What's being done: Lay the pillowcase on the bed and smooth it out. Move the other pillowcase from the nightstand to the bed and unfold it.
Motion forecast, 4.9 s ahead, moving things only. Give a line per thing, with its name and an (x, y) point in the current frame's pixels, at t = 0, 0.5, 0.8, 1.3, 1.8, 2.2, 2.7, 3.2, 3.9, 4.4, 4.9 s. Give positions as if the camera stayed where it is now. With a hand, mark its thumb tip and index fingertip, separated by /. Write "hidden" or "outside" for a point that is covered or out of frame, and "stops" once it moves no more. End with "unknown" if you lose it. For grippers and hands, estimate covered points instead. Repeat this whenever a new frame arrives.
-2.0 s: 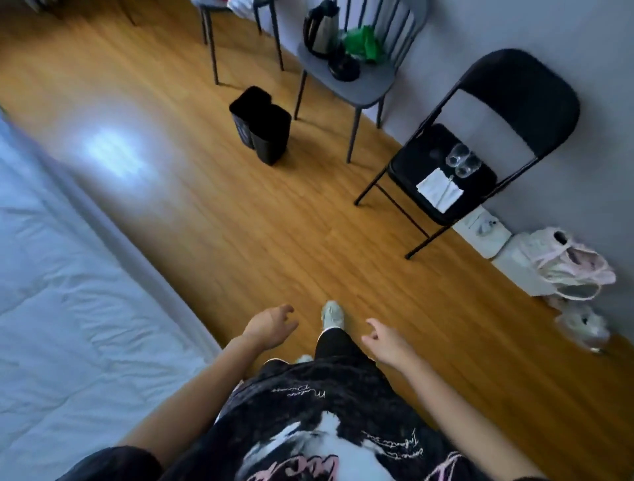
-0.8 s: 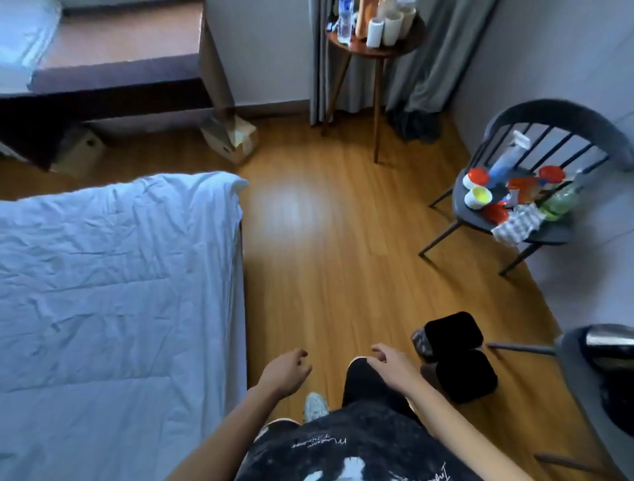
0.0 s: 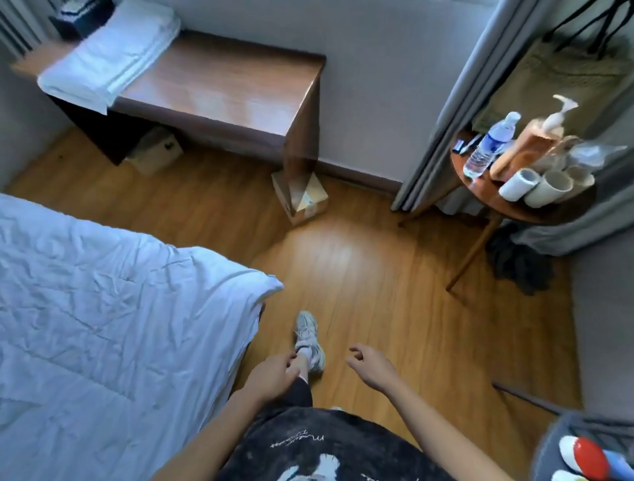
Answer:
white cotton bed linen (pillowcase): (111, 55) (111, 55) (111, 55) (111, 55) (111, 55) (111, 55) (120, 54) (116, 47) outside outside outside
left hand: (299, 364)/(296, 355) (278, 214)/(279, 214) (235, 167)/(236, 170) (147, 121)/(146, 126) (69, 61)/(75, 65) (70, 41)/(75, 41) (99, 41)/(90, 32) (94, 33)/(90, 28) outside outside outside
right hand: (346, 356)/(349, 349) (322, 204)/(323, 206) (268, 155)/(271, 159) (171, 99)/(174, 106) (113, 62)/(120, 68) (121, 45)/(146, 56) (128, 37)/(156, 46) (122, 34)/(138, 32) outside outside outside

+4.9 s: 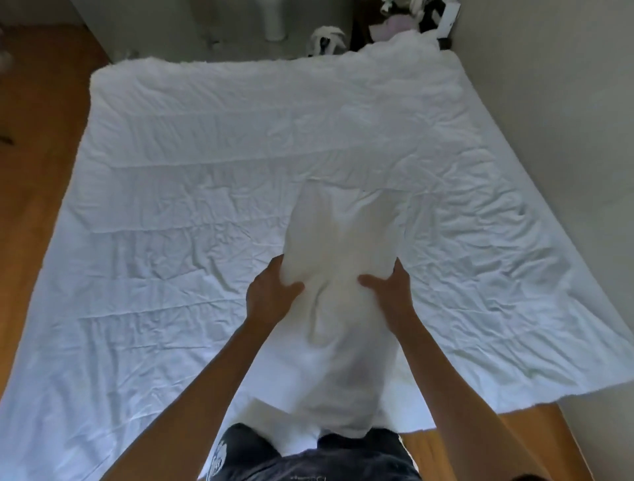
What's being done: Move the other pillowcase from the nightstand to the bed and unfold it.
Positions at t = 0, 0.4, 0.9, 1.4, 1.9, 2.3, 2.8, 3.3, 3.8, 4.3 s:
white cotton bed linen (pillowcase): (335, 293) (432, 254) (419, 266) (417, 264) (422, 263) (399, 267) (403, 266) (401, 263) (379, 263) (379, 263)
left hand: (303, 281)/(283, 256) (410, 248)/(381, 228) (415, 305)/(406, 283) (428, 292)/(415, 279) (391, 276)/(394, 266) (351, 274)/(356, 267) (356, 272)/(354, 273) (354, 263)/(357, 271) (299, 299)/(300, 302) (321, 311)/(314, 312)
right hand: (355, 283)/(371, 257) (454, 224)/(468, 205) (449, 289)/(466, 280) (447, 299)/(451, 293) (409, 294)/(405, 286) (434, 266)/(454, 255) (443, 260)/(454, 261) (389, 264)/(393, 244) (317, 301)/(314, 289) (353, 300)/(355, 291)

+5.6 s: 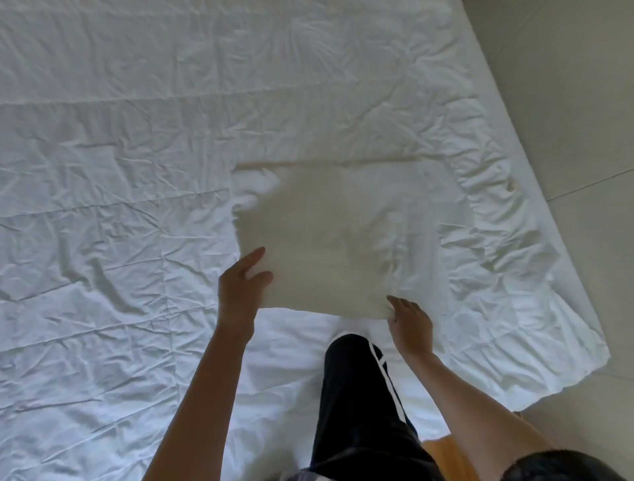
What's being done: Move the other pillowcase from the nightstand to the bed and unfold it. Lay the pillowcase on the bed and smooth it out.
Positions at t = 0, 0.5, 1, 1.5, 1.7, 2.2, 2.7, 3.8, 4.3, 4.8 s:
white cotton bed linen (pillowcase): (332, 273) (338, 233) (339, 232) (344, 148) (333, 173) (327, 213) (327, 230) (345, 251) (348, 259) (360, 264)
left hand: (271, 277)/(265, 249) (256, 202)/(245, 187) (265, 221)/(270, 199) (295, 74)/(280, 52) (294, 184)/(277, 167) (287, 352)/(277, 316) (277, 346)/(270, 320) (294, 399)/(288, 370) (362, 367)/(361, 343) (417, 339)/(411, 341)
right hand: (393, 329)/(388, 308) (401, 244)/(401, 244) (375, 258)/(373, 251) (375, 41)/outside (352, 179)/(365, 157) (353, 312)/(365, 274) (357, 325)/(371, 298) (443, 357)/(463, 343) (449, 357)/(457, 365) (407, 377)/(407, 367)

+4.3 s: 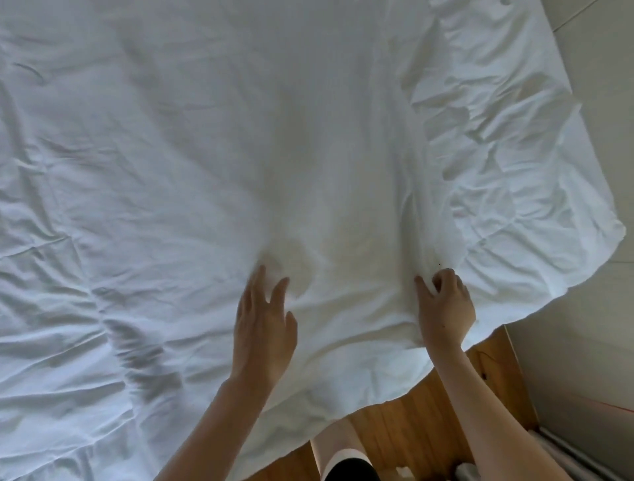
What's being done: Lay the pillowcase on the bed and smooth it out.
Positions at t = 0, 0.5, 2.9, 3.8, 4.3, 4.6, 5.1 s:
white cotton bed linen (pillowcase): (248, 149) (274, 149) (235, 74) (194, 103) (237, 114) (211, 104) (201, 107)
left hand: (289, 316)/(283, 280) (370, 259)/(362, 264) (223, 316)/(225, 317) (209, 282)/(202, 272) (205, 302)/(203, 290) (232, 295)/(203, 279) (216, 312)/(220, 267)
right hand: (421, 277)/(433, 287) (360, 318)/(356, 305) (159, 238)/(163, 200) (200, 267)/(213, 264) (430, 225)/(437, 225) (389, 216)/(406, 198) (223, 207)/(227, 174)

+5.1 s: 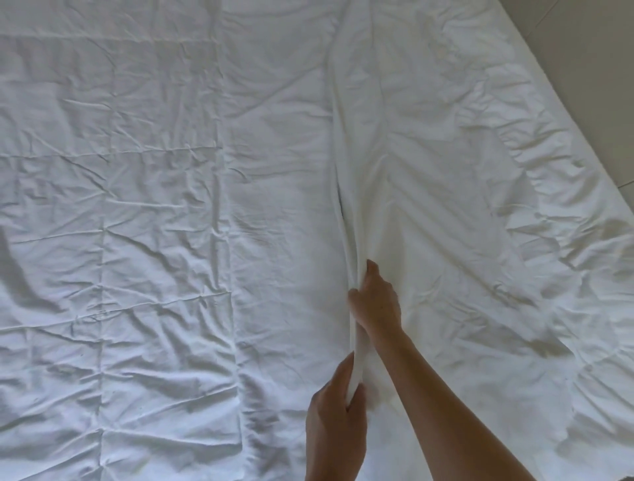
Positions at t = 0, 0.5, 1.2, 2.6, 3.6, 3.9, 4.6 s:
white cotton bed linen (pillowcase): (386, 218) (207, 258) (17, 343) outside (148, 85) (248, 166) (307, 213)
left hand: (357, 387)/(373, 344) (37, 424)/(42, 397) outside outside (19, 152)/outside unknown
right hand: (360, 290)/(363, 264) (50, 305)/(62, 254) outside outside (120, 70)/(141, 61) unknown

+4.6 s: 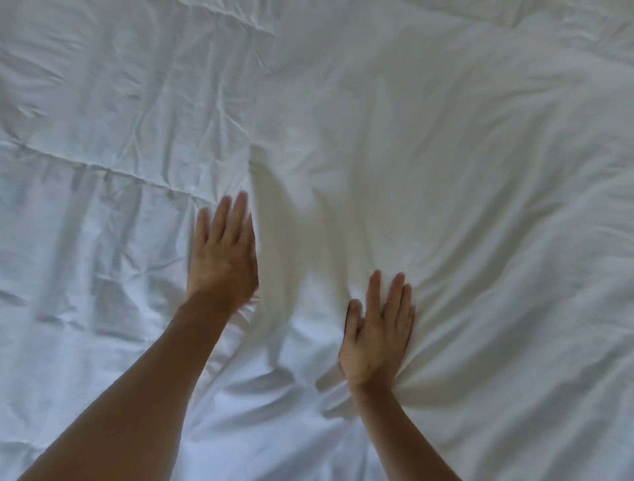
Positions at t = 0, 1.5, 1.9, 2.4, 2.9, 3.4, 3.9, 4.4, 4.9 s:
white cotton bed linen (pillowcase): (446, 238) (446, 238) (446, 238) outside outside outside outside outside outside
left hand: (254, 242)/(241, 200) outside outside outside outside outside outside outside outside
right hand: (356, 302)/(376, 278) outside outside outside outside outside outside outside outside

